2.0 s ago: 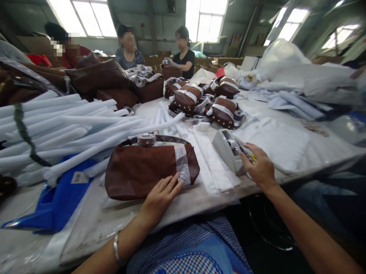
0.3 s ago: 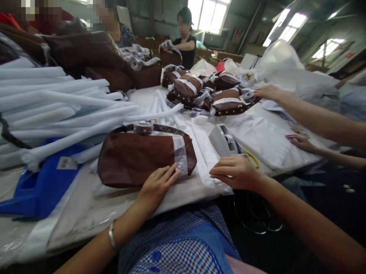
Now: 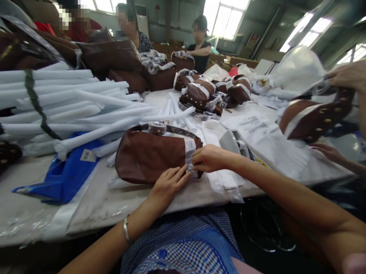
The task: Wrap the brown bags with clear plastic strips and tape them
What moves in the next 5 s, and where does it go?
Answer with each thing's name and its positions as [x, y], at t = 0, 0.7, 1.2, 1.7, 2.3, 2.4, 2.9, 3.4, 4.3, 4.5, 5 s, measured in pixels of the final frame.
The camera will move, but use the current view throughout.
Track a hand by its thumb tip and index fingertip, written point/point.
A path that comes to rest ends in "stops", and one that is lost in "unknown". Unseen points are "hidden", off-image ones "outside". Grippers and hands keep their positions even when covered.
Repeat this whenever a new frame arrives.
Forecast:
brown leather handbag: [158, 156] [158, 156] [166, 158] [167, 171] [165, 156] [165, 156] [168, 155] [166, 150] [169, 149] [169, 150] [176, 153]
left hand: [179, 181]/[190, 173] [179, 180]/[190, 173] [182, 183]/[190, 175] [183, 196]/[191, 190] [181, 182]/[187, 173] [181, 181]/[187, 172] [141, 186]/[151, 174] [136, 180]/[146, 168] [143, 182]/[154, 169] [153, 183]/[164, 170] [154, 188]/[166, 177]
right hand: [194, 168]/[197, 169] [195, 138]/[196, 136] [197, 150]/[198, 136] [203, 152]/[212, 132] [195, 153]/[203, 140] [193, 159]/[203, 144] [196, 156]/[198, 142] [208, 154]/[203, 158] [166, 182]/[168, 167] [161, 187]/[164, 170] [166, 183]/[163, 183]

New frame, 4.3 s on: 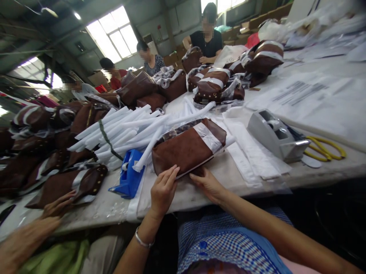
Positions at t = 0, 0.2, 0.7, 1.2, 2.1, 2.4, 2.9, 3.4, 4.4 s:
brown leather handbag: [189, 148] [189, 149] [195, 151] [197, 151] [187, 141] [185, 140] [182, 136] [209, 147] [211, 163]
clear plastic strip: [239, 158] [239, 158] [239, 158] [239, 158] [231, 144] [216, 159] [210, 178] [211, 200] hidden
left hand: [174, 179]/[179, 167] [182, 178]/[187, 167] [183, 183]/[190, 172] [184, 185]/[193, 175] [171, 165]/[173, 154] [170, 164]/[172, 151] [166, 162]/[163, 152] [187, 174]/[194, 169] [193, 194]/[201, 189]
right hand: [190, 176]/[191, 164] [188, 181]/[189, 167] [190, 177]/[188, 177] [193, 166]/[188, 172] [233, 158]/[230, 157] [218, 179]/[216, 178] [203, 195]/[197, 173] [205, 185]/[197, 178] [199, 142]/[203, 141]

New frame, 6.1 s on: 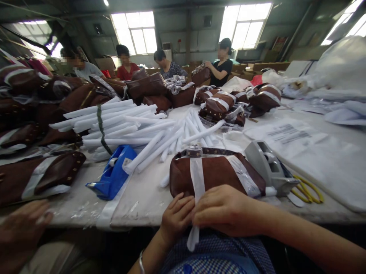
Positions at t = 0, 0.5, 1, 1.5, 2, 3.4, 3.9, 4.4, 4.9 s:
brown leather handbag: [215, 177] [214, 170] [217, 171] [214, 173] [204, 175] [212, 172] [213, 175] [209, 176] [206, 175]
clear plastic strip: [198, 186] [197, 183] [200, 166] [203, 244] [197, 151] [191, 166] [193, 174] stops
left hand: [193, 213]/[199, 208] [190, 193]/[196, 187] [190, 191]/[202, 185] [191, 197]/[203, 193] [193, 200]/[201, 194] [185, 197]/[188, 189] [189, 199]/[197, 192] stops
right hand: [204, 228]/[193, 227] [212, 209]/[208, 197] [199, 214]/[198, 213] [220, 223]/[217, 216] [198, 153]/[194, 154] [196, 188]/[186, 187] [206, 157]/[204, 155] [190, 151]/[198, 158] [184, 154]/[192, 163]

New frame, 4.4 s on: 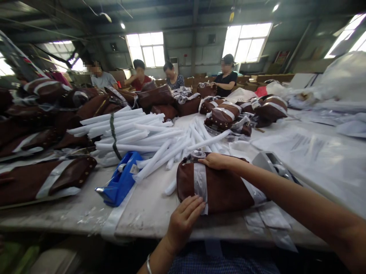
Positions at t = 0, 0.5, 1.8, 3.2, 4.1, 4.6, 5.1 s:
clear plastic strip: [200, 183] [199, 184] [197, 182] [199, 186] [201, 187] [203, 188] [203, 190]
left hand: [197, 211]/[205, 204] [197, 213]/[206, 206] [194, 208]/[204, 200] [195, 220]/[205, 211] [201, 221]/[210, 210] [201, 222]/[211, 215] [200, 223]/[210, 218]
right hand: [197, 159]/[204, 166] [191, 163]/[198, 171] [210, 247]/[200, 243] [215, 218]/[206, 213] [215, 247]/[206, 242] [223, 253]/[212, 249] [228, 244]/[218, 242]

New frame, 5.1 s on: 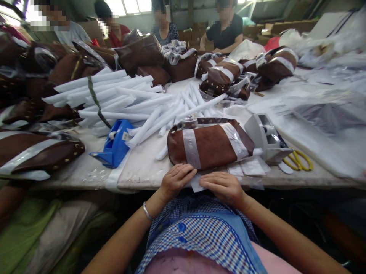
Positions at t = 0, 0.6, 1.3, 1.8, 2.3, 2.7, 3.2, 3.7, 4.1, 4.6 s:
brown leather handbag: [209, 145] [208, 144] [208, 143] [207, 143] [205, 146] [202, 145] [203, 144] [202, 145] [206, 145] [202, 144]
clear plastic strip: [191, 149] [189, 146] [190, 147] [189, 146] [191, 149] [190, 147] [191, 147] [190, 148] [190, 147] [187, 143]
piece of clear tape: hidden hidden hidden hidden hidden hidden [292, 151] [284, 163] [212, 179] [188, 157]
left hand: [188, 175]/[196, 171] [186, 173]/[193, 168] [184, 173]/[191, 166] [186, 175]/[195, 170] [187, 171]/[195, 165] [186, 171]/[195, 163] [187, 171]/[195, 162] [187, 170]/[190, 158] [184, 172]/[187, 156] [184, 171]/[184, 156]
right hand: [209, 186]/[200, 185] [197, 159]/[194, 161] [203, 170]/[200, 168] [195, 159]/[197, 158] [230, 146]/[226, 140] [280, 138]/[279, 142] [301, 155]/[296, 155] [287, 169]/[288, 167] [215, 179]/[213, 179] [192, 162]/[196, 161]

